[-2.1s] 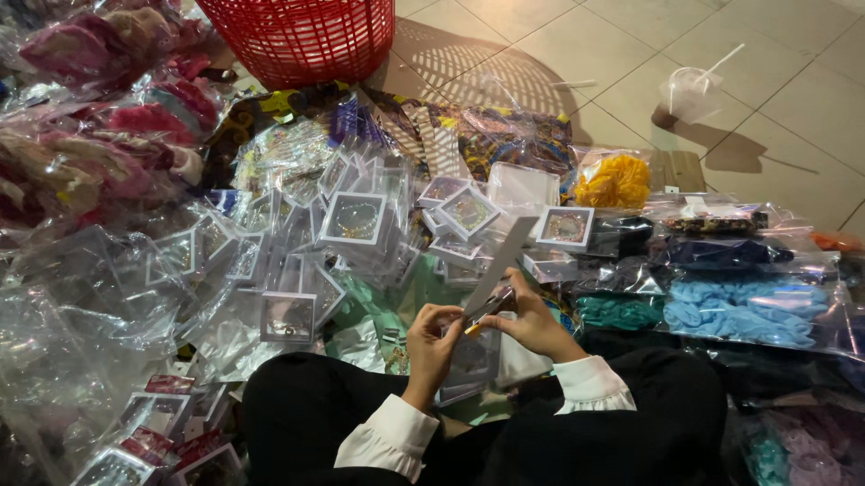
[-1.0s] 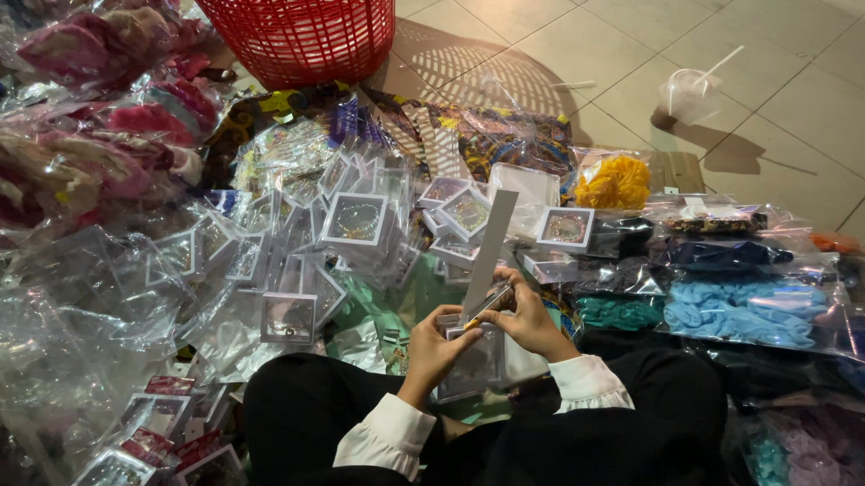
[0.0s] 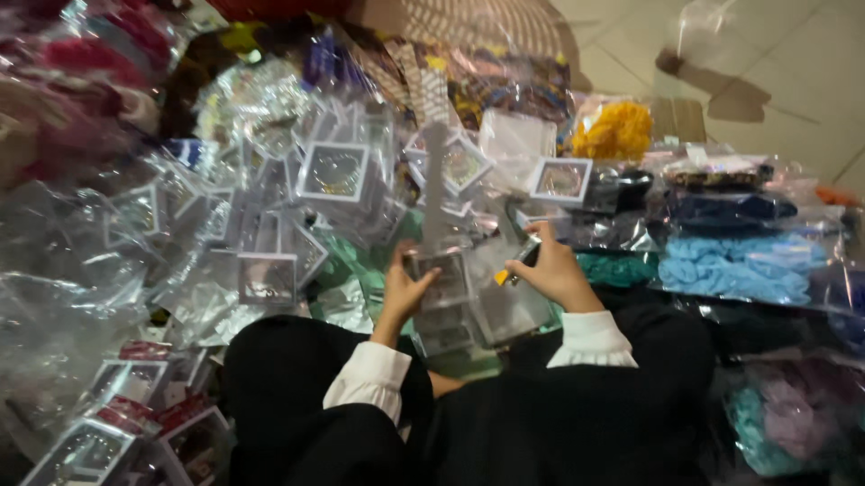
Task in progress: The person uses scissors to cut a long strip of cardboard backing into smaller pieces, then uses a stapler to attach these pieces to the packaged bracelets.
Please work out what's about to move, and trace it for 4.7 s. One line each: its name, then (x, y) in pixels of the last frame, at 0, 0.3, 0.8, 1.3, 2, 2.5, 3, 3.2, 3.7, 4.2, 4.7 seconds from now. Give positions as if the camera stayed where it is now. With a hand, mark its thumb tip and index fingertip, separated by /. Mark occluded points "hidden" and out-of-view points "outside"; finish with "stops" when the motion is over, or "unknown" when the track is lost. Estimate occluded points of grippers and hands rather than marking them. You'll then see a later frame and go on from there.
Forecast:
small metal stapler with yellow tip: (518, 261) (501, 286) (503, 285) (500, 293) (500, 293) (500, 293) (500, 293) (500, 293) (500, 293) (500, 293) hidden
bagged white frame box with pinkish bracelet: (561, 180) (561, 180) (561, 180) (561, 180) (561, 180) (561, 180) (561, 180) (561, 180) (561, 180) (596, 180) (444, 325)
left hand: (441, 269)/(410, 241) (431, 277)/(394, 243) (391, 269)/(389, 267) (352, 272)/(347, 277) (351, 264)/(345, 277) (326, 249)/(295, 252) (327, 258)/(296, 260) (327, 261)/(298, 263) (326, 262)/(297, 265) (346, 279)/(319, 275) (421, 292)/(420, 270)
right hand: (502, 266)/(526, 233) (491, 294)/(513, 269) (498, 292)/(513, 264) (497, 277)/(501, 269) (490, 276)/(494, 273) (491, 281)/(495, 277) (523, 228)/(526, 227) (563, 212)/(577, 201) (571, 216)/(598, 198) (581, 199)/(614, 178) (466, 300)/(464, 271)

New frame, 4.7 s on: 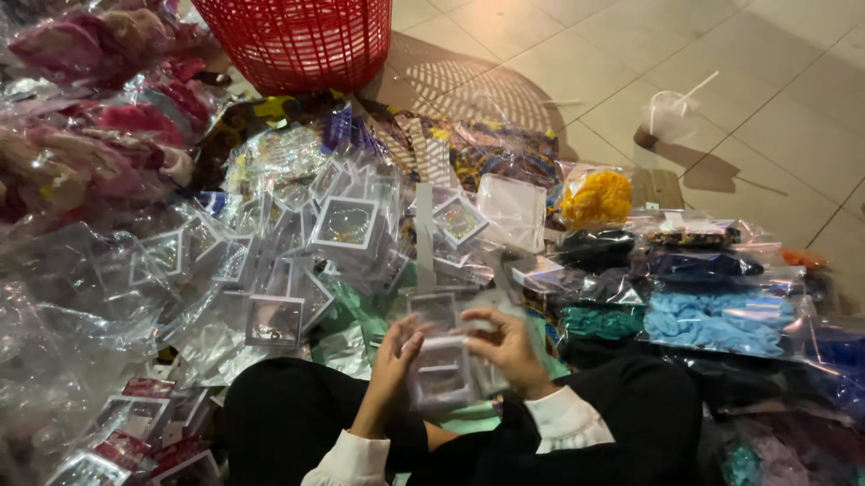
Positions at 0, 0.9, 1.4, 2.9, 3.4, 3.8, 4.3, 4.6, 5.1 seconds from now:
bagged white frame box with pinkish bracelet: (441, 370) (447, 378) (445, 377) (441, 376) (439, 378) (435, 380) (435, 388) stops
left hand: (420, 335)/(420, 316) (433, 335)/(433, 343) (427, 332)/(426, 330) (413, 333)/(425, 329) (429, 329)/(416, 337) (423, 333)/(403, 341) (424, 330)/(403, 339) (422, 333)/(403, 337) (416, 336)/(417, 324)
right hand: (462, 344)/(461, 317) (452, 327)/(455, 337) (462, 319)/(452, 320) (468, 330)/(453, 325) (458, 336)/(449, 328) (453, 339)/(444, 325) (457, 335)/(443, 327) (460, 340)/(444, 334) (460, 341)/(445, 336)

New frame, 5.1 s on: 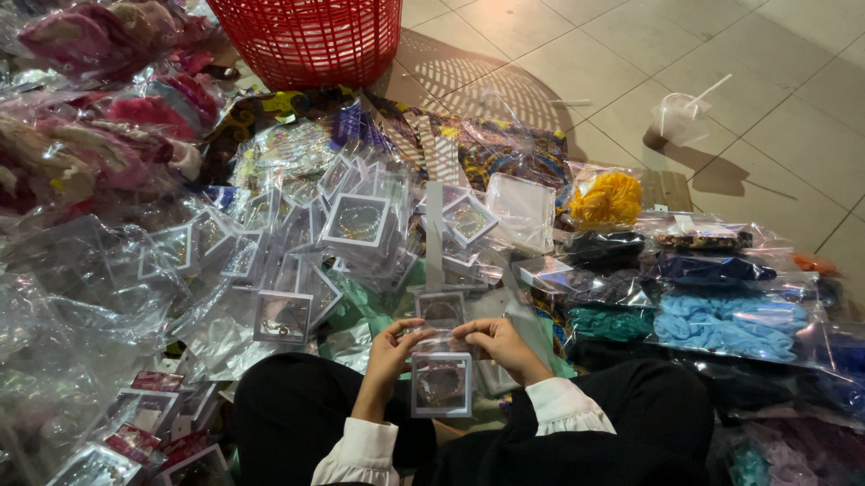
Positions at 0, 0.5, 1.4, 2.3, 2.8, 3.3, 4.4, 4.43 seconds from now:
long cardboard strip with bagged bracelet boxes: (437, 297) (437, 297) (437, 297) (437, 297) (437, 297) (448, 286) (481, 283) (481, 281)
bagged white frame box with pinkish bracelet: (441, 385) (442, 385) (443, 381) (446, 363) (483, 325) (499, 306) (472, 328) (474, 328)
left hand: (424, 332)/(424, 321) (429, 332)/(429, 326) (429, 336)/(432, 327) (440, 334)/(422, 339) (435, 289)/(427, 285) (438, 298)/(444, 293) (469, 278)/(465, 270) (468, 276)/(462, 267)
right hand: (467, 338)/(453, 333) (461, 344)/(454, 335) (463, 338)/(455, 327) (454, 339)/(450, 330) (497, 295)/(498, 296) (521, 276)/(522, 279) (488, 273)/(461, 279) (489, 274)/(459, 282)

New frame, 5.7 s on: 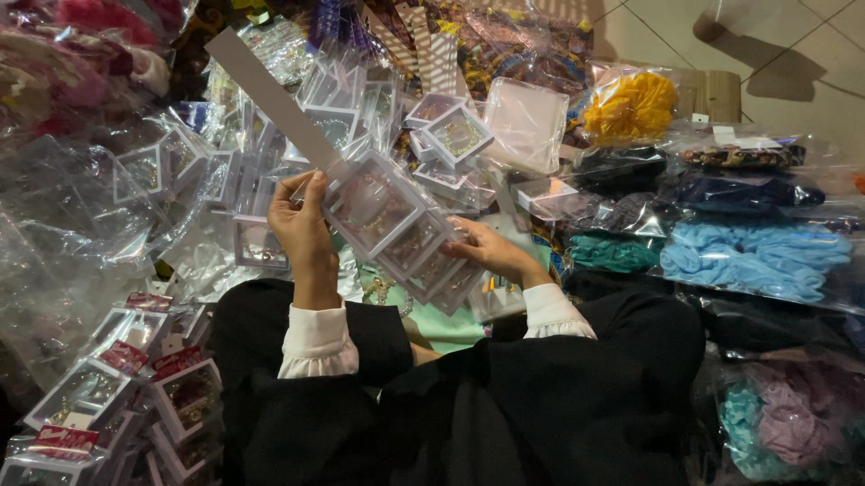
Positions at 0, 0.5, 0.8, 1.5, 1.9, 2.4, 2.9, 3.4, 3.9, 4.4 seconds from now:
small metal stapler with yellow tip: (493, 278) (498, 266) (500, 261) (512, 204) (484, 220) (475, 238) (477, 243) (504, 205) hidden hidden
long cardboard strip with bagged bracelet boxes: (354, 186) (395, 225) (401, 232) (415, 243) (434, 250) (448, 252) (455, 254) (436, 257) (439, 254) (449, 267)
bagged white frame box with pinkish bracelet: (372, 204) (414, 260) (419, 269) (426, 277) (438, 283) (450, 292) (459, 298) (446, 280) (433, 274) (449, 297)
left hand: (323, 172)/(314, 176) (374, 220)/(364, 219) (392, 240)/(387, 226) (405, 247)/(404, 233) (427, 253)/(430, 238) (440, 253)/(441, 240) (466, 272)/(448, 253) (454, 276)/(449, 253) (446, 269)/(436, 252) (451, 282)/(435, 255)
right hand: (438, 248)/(429, 226) (456, 294)/(441, 261) (487, 263)/(517, 249) (504, 209)/(500, 196) (474, 240)/(478, 206) (459, 254)/(469, 244) (459, 259)/(469, 252) (498, 212)/(503, 201) (489, 256)/(489, 239) (443, 265)/(439, 264)

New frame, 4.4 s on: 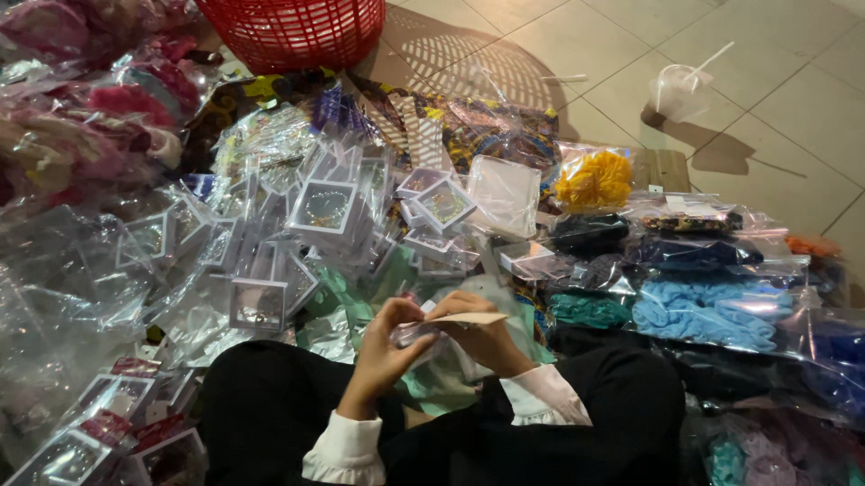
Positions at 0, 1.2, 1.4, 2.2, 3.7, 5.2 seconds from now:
long cardboard strip with bagged bracelet boxes: (435, 325) (490, 285) (490, 287) (490, 292) (483, 286) (483, 286)
bagged white frame box with pinkish bracelet: (435, 354) (480, 295) (479, 297) (478, 303) (470, 295) (470, 295)
bagged white frame box with yellowish bracelet: (445, 204) (445, 204) (445, 204) (445, 204) (444, 377) (430, 362)
left hand: (437, 340)/(422, 315) (422, 375)/(423, 359) (412, 370)/(407, 354) (395, 360)/(400, 333) (427, 363)/(411, 312) (421, 322)/(417, 321)
right hand: (430, 324)/(426, 323) (511, 267)/(517, 268) (510, 269)/(517, 263) (553, 261)/(598, 235) (475, 348)/(462, 350) (438, 309)/(434, 316)

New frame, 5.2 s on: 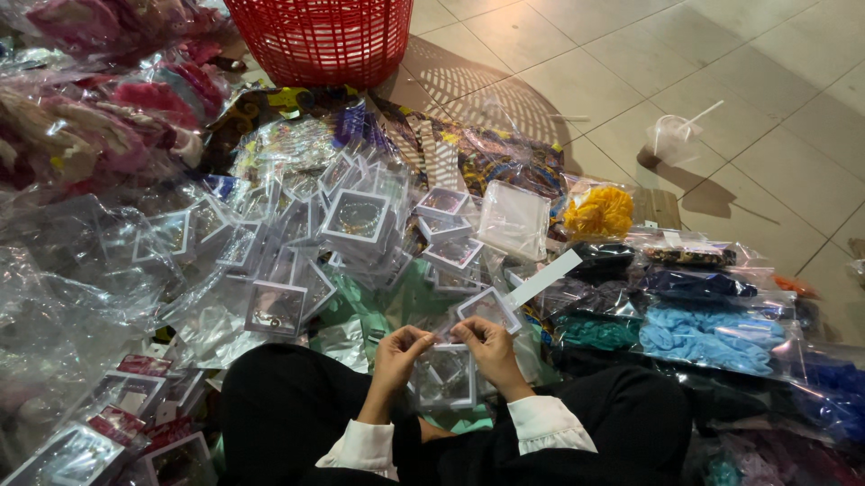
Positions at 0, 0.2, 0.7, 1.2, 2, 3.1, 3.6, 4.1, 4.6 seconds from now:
left hand: (435, 337)/(431, 335) (434, 334)/(434, 330) (415, 321)/(426, 319) (411, 322)/(420, 315) (410, 330)/(420, 317) (423, 337)/(414, 335) (429, 335)/(424, 322) (413, 338)/(418, 337) (435, 346)/(419, 343)
right hand: (455, 324)/(450, 331) (463, 321)/(451, 319) (469, 319)/(455, 310) (468, 321)/(457, 308) (466, 335)/(450, 326) (451, 342)/(443, 331) (455, 342)/(445, 329) (466, 346)/(446, 338) (433, 349)/(436, 344)

